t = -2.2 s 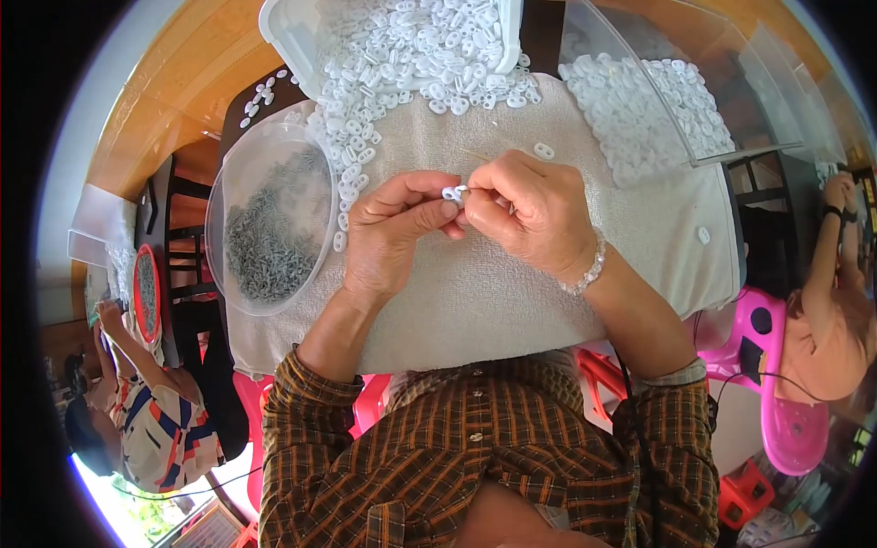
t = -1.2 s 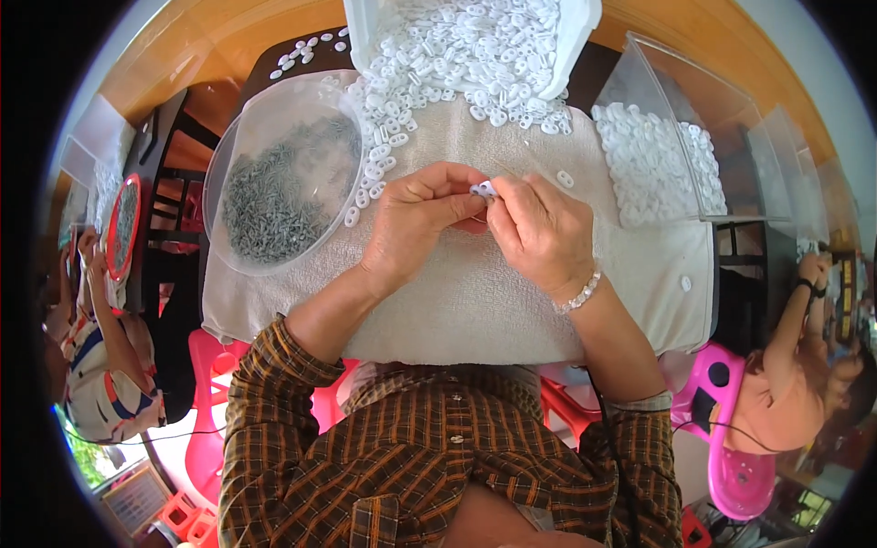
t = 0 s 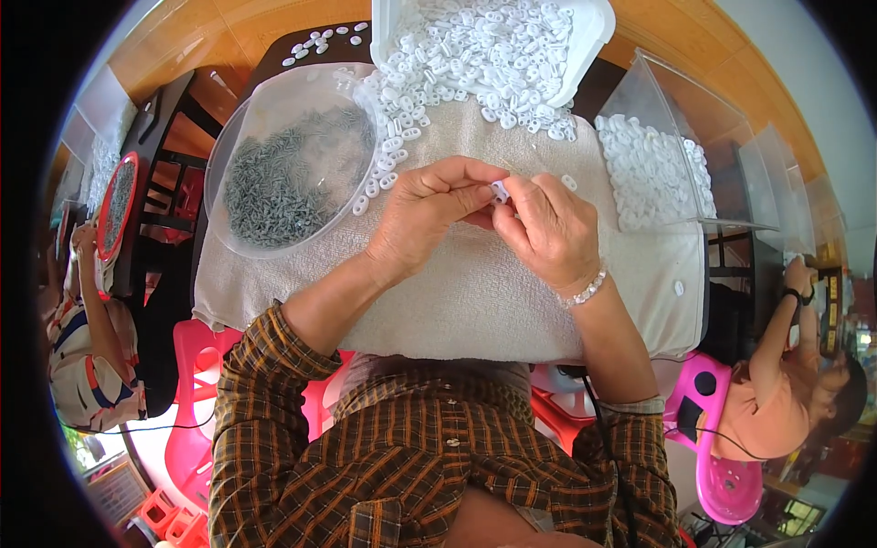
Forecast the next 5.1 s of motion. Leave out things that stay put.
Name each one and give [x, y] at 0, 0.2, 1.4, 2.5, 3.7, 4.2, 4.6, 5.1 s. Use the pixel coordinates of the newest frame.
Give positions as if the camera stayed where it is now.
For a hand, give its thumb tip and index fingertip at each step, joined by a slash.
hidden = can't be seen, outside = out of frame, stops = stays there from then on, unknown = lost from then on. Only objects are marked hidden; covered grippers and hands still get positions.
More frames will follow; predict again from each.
white oval plastic slotted piece: [569, 182] [569, 182] [569, 182] hidden hidden [511, 155] [505, 158] [501, 158]
left hand: [485, 190]/[503, 179] [485, 190]/[503, 180] [458, 158]/[463, 143] [482, 190]/[494, 184] [506, 200]/[515, 198] [494, 160]/[500, 156] [493, 161]/[500, 161] [492, 169]/[500, 160]
right hand: [509, 199]/[511, 181] [510, 199]/[510, 185] [481, 199]/[487, 198] [564, 168]/[567, 173] [542, 123]/[549, 127] [525, 150]/[518, 157] [516, 156]/[517, 154] [516, 157]/[507, 166]

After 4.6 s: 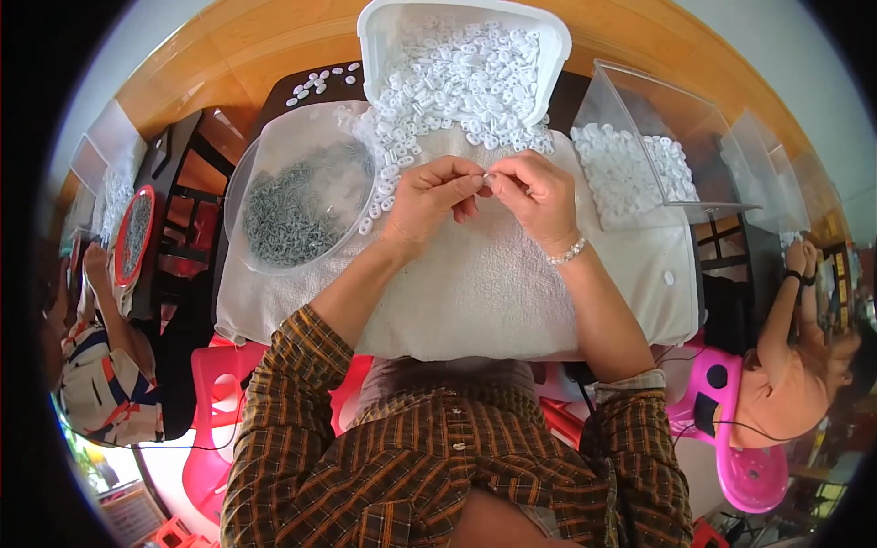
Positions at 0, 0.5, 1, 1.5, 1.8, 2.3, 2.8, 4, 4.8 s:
white oval plastic slotted piece: [486, 175] [483, 176] [480, 176] [476, 189] [475, 189] [473, 189] [466, 196] [473, 193] [475, 203]
left hand: [477, 180]/[483, 179] [476, 186]/[483, 178] [475, 188]/[480, 188] [471, 200]/[476, 200] [394, 183]/[398, 173] [345, 192]/[347, 186] [330, 180]/[336, 171] [457, 204]/[460, 189] [459, 208]/[458, 189]
right hand: [496, 173]/[497, 171] [496, 174]/[490, 183] [491, 179]/[486, 176] [488, 188]/[488, 190] [495, 179]/[495, 184] [484, 187]/[483, 190] [475, 194]/[478, 195] [484, 196]/[483, 198] [487, 204]/[490, 203]

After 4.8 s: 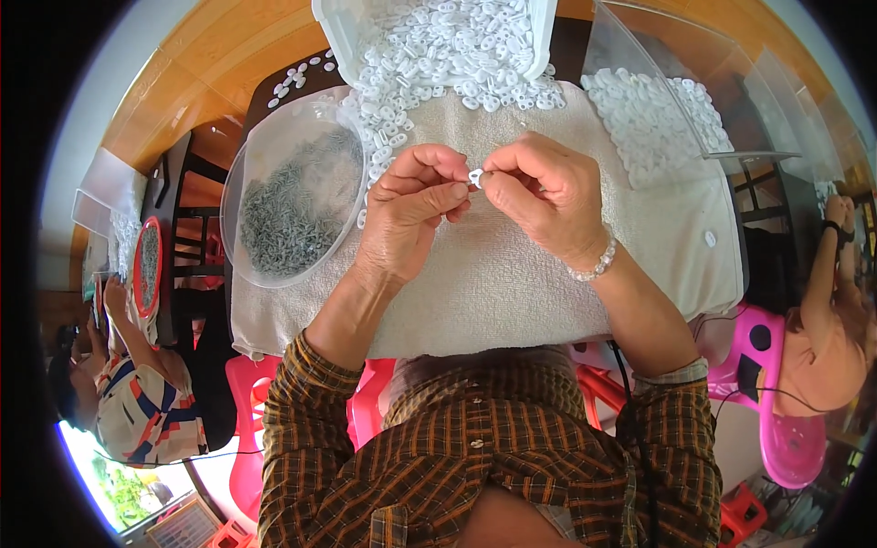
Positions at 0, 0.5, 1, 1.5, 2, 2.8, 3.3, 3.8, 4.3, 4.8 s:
white oval plastic slotted piece: [476, 177] [474, 177] [474, 173] [477, 165] [481, 162] [477, 166] [479, 162] [477, 166] [478, 172] [497, 142]
left hand: [460, 184]/[455, 163] [460, 187]/[455, 164] [458, 186]/[446, 155] [458, 183]/[453, 159] [462, 181]/[469, 165] [464, 180]/[473, 182] [471, 179]/[480, 179] [464, 180]/[474, 178] [467, 185]/[477, 184] [464, 190]/[469, 176]
right hand: [490, 175]/[494, 174] [489, 177]/[492, 176] [490, 173]/[496, 172] [490, 167]/[498, 167] [494, 167]/[501, 166] [492, 167]/[501, 171] [491, 161]/[497, 160] [493, 166]/[499, 166] [496, 168]/[497, 169] [506, 144]/[504, 150]

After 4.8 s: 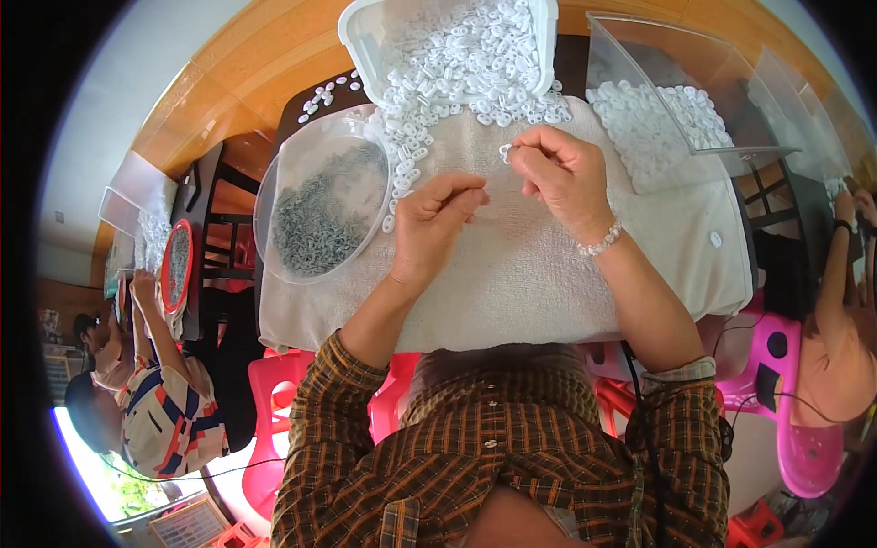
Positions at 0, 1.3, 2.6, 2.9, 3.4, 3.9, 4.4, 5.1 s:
white oval plastic slotted piece: [506, 152] [505, 148] [497, 167] [495, 169] [493, 169] [492, 170] [511, 156] [503, 168]
left hand: [478, 197]/[483, 184] [472, 177]/[482, 160] [479, 187]/[487, 179] [479, 187]/[486, 184] unknown
right hand: [513, 154]/[512, 159] [516, 149]/[511, 154] [508, 171]/[505, 167] [507, 170]/[507, 169] [505, 170]/[506, 169] [502, 176]/[507, 174] [521, 158]/[518, 157] [515, 167]/[516, 169]

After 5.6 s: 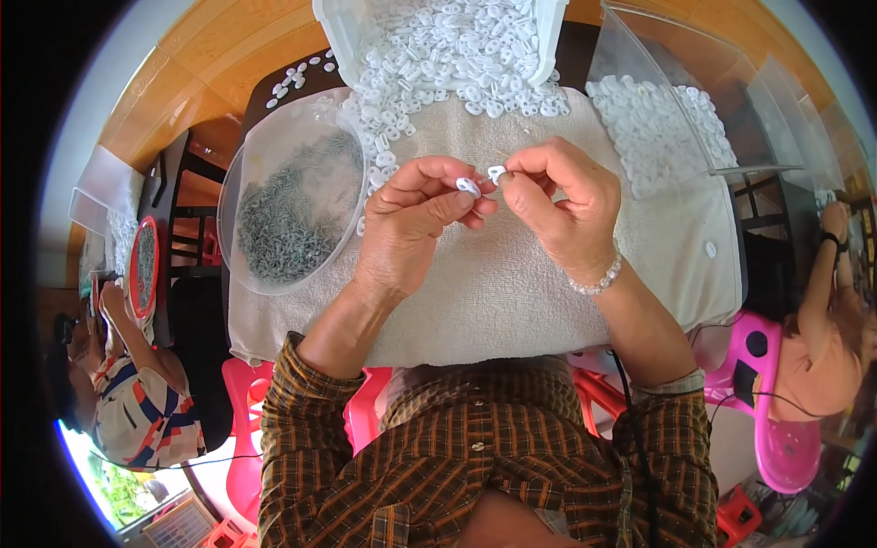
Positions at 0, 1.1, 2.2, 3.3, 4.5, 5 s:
right hand: [510, 178]/[514, 174] [510, 184]/[514, 181] [507, 182]/[510, 181] [500, 186]/[504, 183] [496, 196]/[492, 177] [492, 191]/[500, 177]

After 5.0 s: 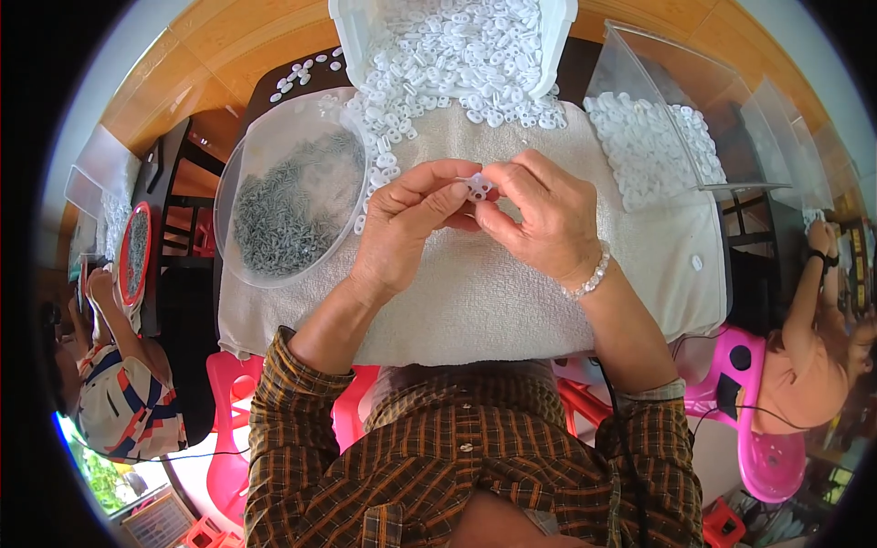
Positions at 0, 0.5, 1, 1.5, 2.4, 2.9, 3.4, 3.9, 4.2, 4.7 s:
left hand: [461, 189]/[476, 168] [466, 194]/[480, 172] [467, 199]/[479, 180] [462, 206]/[468, 190] [460, 207]/[469, 195] [460, 191]/[469, 177] [466, 204]/[473, 182] [459, 195]/[466, 175] [465, 195]/[469, 173] [474, 203]/[478, 179]
right hand: [489, 196]/[498, 183] [494, 197]/[503, 189] [493, 200]/[500, 194] [488, 208]/[491, 198] [480, 210]/[485, 208] [495, 190]/[495, 185] [491, 191]/[493, 200] [492, 187]/[494, 195] stops

